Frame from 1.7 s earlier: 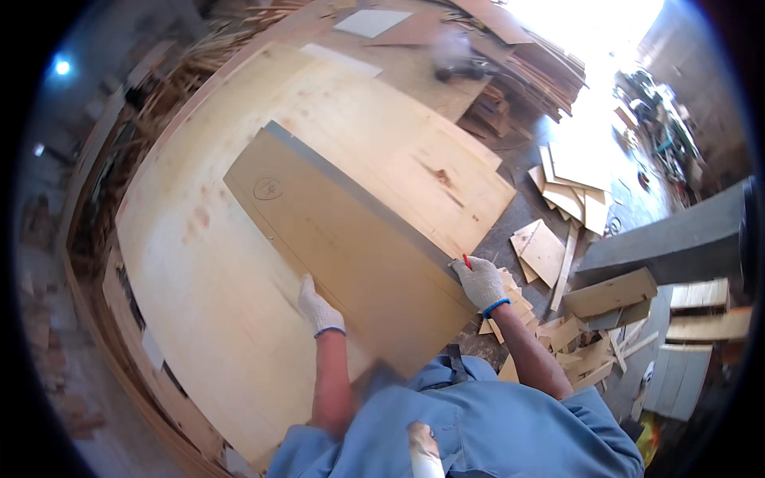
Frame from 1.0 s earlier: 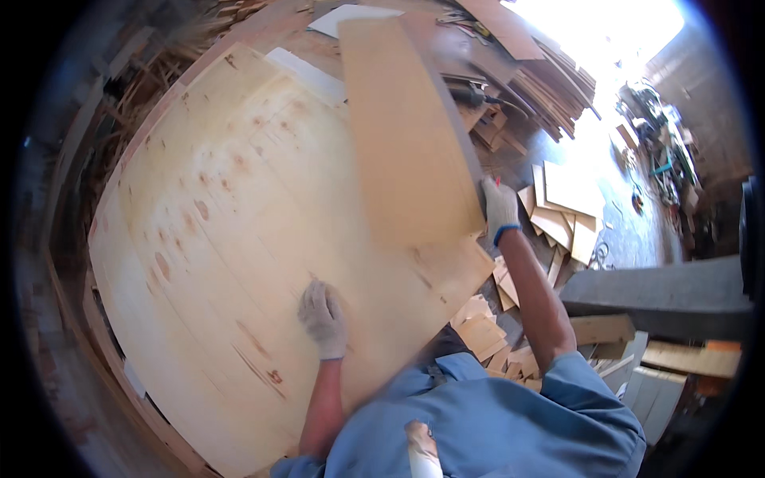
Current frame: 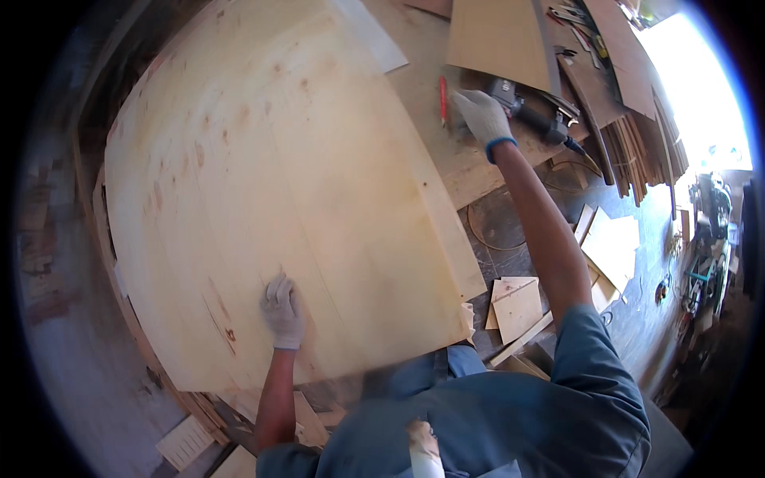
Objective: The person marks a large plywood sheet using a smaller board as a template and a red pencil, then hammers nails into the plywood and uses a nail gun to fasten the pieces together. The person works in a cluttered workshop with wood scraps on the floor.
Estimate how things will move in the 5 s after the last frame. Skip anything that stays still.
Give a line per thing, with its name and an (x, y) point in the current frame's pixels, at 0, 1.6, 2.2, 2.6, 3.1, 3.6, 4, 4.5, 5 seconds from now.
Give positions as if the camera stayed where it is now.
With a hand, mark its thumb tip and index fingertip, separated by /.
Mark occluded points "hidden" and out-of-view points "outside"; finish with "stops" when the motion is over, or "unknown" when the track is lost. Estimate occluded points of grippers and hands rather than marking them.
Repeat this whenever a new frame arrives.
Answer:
large plywood sheet: (275, 197) (269, 191) (251, 224) (246, 213) (263, 198) (265, 189) (281, 198) (277, 192) (275, 194)
left hand: (292, 291)/(289, 282) (296, 291)/(294, 281) (296, 330)/(289, 321) (240, 381)/(245, 375) (249, 379)/(252, 364) (246, 371)/(248, 356) (227, 353)/(232, 343) stops
right hand: (453, 99)/(454, 108) (410, 122)/(413, 105) (484, 299)/(489, 288) (482, 285)/(486, 286) (514, 276)/(505, 293) (513, 256)/(508, 271) (498, 240)/(491, 243) (490, 260)/(488, 249) (484, 268)/(486, 258)

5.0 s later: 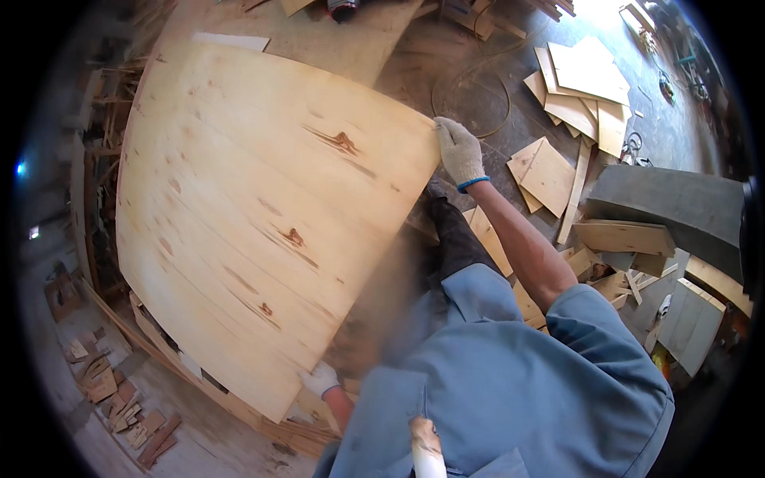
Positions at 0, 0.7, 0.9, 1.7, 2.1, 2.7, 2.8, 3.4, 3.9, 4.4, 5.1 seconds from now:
large plywood sheet: (257, 203) (251, 203) (247, 235) (262, 220) (246, 173) (227, 143) (230, 147) (219, 157) (218, 167) (219, 162) (264, 121)
claw hammer with wooden handle: outside outside outside outside outside outside outside outside (272, 34) (267, 37) (471, 69)
left hand: (297, 367)/(299, 359) (300, 366)/(301, 353) (307, 365)/(304, 352) (326, 346)/(340, 350) (395, 141)/(391, 129) (403, 108)/(393, 109) (402, 114)/(392, 114) (408, 109)/(397, 113) (409, 111)/(398, 116) (407, 112)/(398, 113) (390, 109)/(389, 104)
right hand: (440, 126)/(439, 119) (438, 128)/(437, 129) (448, 113)/(444, 115) (456, 117)/(456, 117) (441, 98)/(443, 102) outside outside (342, 5)/(355, 6) (300, 56)/(316, 52) (288, 56)/(304, 51) (500, 120)/(506, 121)

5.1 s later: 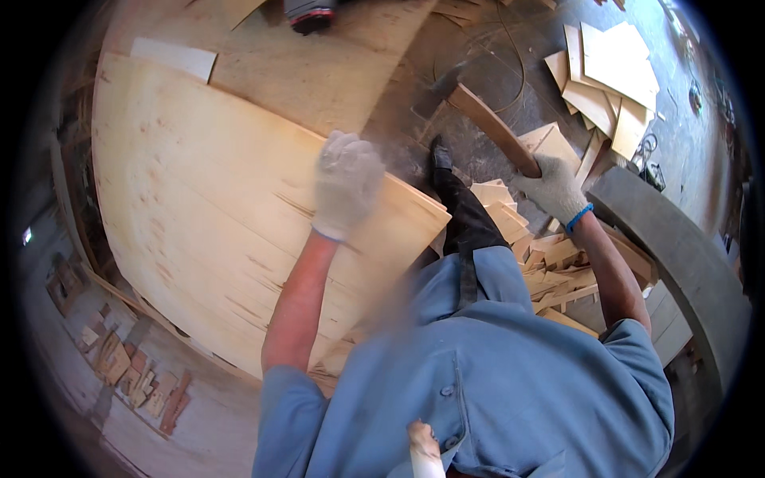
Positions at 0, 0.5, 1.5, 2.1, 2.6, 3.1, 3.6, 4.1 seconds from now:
large plywood sheet: (227, 203) (248, 220) (321, 248) (339, 248) (331, 226) (326, 218) (327, 219) (324, 245)
claw hammer with wooden handle: (493, 125) (494, 197) (409, 258) (424, 260) (490, 189) (474, 174) (470, 195) (413, 252)
left hand: (378, 164)/(377, 158) (381, 159)/(377, 163) (405, 173)/(399, 177) (402, 177)/(399, 177) (391, 172)/(393, 173) (387, 172)/(392, 175) (390, 173)/(390, 173) (385, 166)/(382, 169)
right hand: (512, 182)/(518, 178) (504, 238)/(513, 226) (394, 273)/(392, 271) (416, 269)/(415, 266) (489, 220)/(489, 220) (482, 212)/(485, 209) (465, 228)/(466, 229) (404, 263)/(406, 255)

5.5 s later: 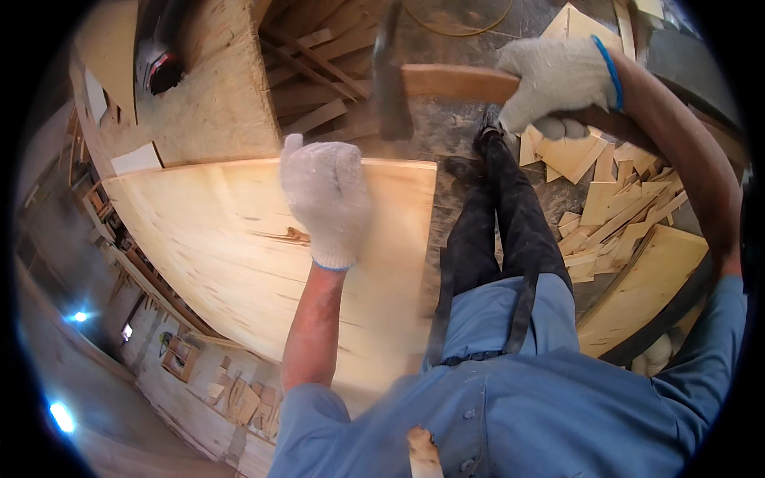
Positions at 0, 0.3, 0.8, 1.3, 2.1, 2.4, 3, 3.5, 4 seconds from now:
large plywood sheet: (245, 251) (239, 246) (224, 272) (346, 380) stops
claw hammer with wooden handle: (452, 82) (456, 105) (514, 146) (529, 236) (532, 305) (523, 324) (468, 362) (421, 366) (429, 367)
left hand: (347, 151)/(354, 158) (356, 155)/(361, 162) (379, 145)/(364, 154) (369, 245)/(352, 232) (366, 367)/(354, 364) (368, 366)/(355, 365) (393, 378)/(392, 377) (411, 377)/(408, 372) (407, 368)/(410, 365)
right hand: (518, 131)/(528, 131) (517, 138)/(530, 137) (510, 167)/(521, 179) (590, 257)/(593, 266) (523, 300)/(528, 306) (515, 320)/(520, 326) (460, 364)/(461, 362) (414, 372)/(416, 372) (412, 372)/(412, 373)

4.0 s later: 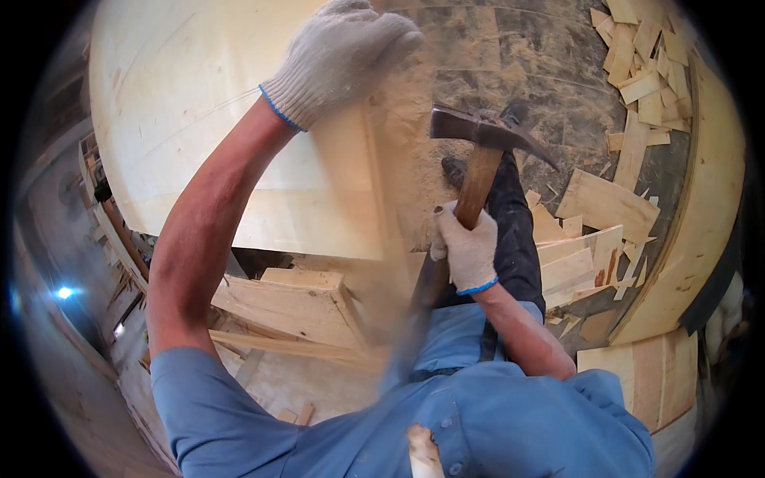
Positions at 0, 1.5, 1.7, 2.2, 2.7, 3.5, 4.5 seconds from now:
claw hammer with wooden handle: (478, 182) (517, 166) (553, 157) (434, 193) (567, 130) (607, 4) hidden
left hand: (388, 51)/(396, 43) outside (352, 3)/outside (355, 8)/outside outside outside unknown
right hand: (431, 214)/(433, 220) (488, 191)/(496, 199) (520, 178)/(528, 188) (410, 234)/(412, 237) (545, 154)/(548, 162) (595, 14)/(605, 33) unknown

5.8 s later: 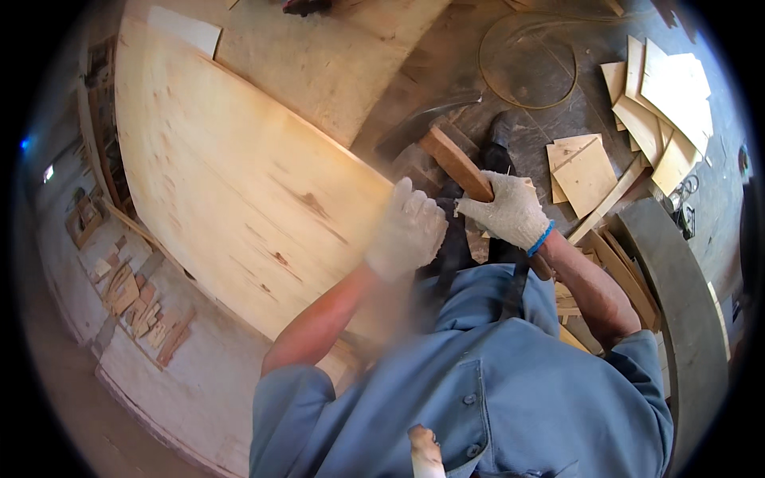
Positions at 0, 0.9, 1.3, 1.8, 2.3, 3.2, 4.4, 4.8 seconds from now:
large plywood sheet: (239, 191) (221, 190) (214, 195) (207, 188) (206, 166) (224, 163) (236, 187) (239, 216)
claw hammer with wooden handle: (457, 165) (442, 160) (416, 158) (254, 51) (157, 14) (148, 19) hidden hidden
grey pneumatic nail gun: (307, 6) (307, 6) (307, 6) (307, 6) (307, 6) (307, 6) outside (224, 166)
left hand: (440, 220)/(430, 219) (424, 207)/(419, 202) (448, 223)/(437, 217) (457, 213)/(453, 204) (472, 216)/(471, 213) (465, 211)/(474, 218) (466, 219)/(461, 207) (444, 223)/(442, 197)
right hand: (459, 204)/(467, 195) (448, 199)/(458, 198) (423, 199)/(436, 194) (329, 125)/(344, 124) (184, 30)/(197, 28) (158, 29)/(166, 26) outside (452, 41)/(453, 10)

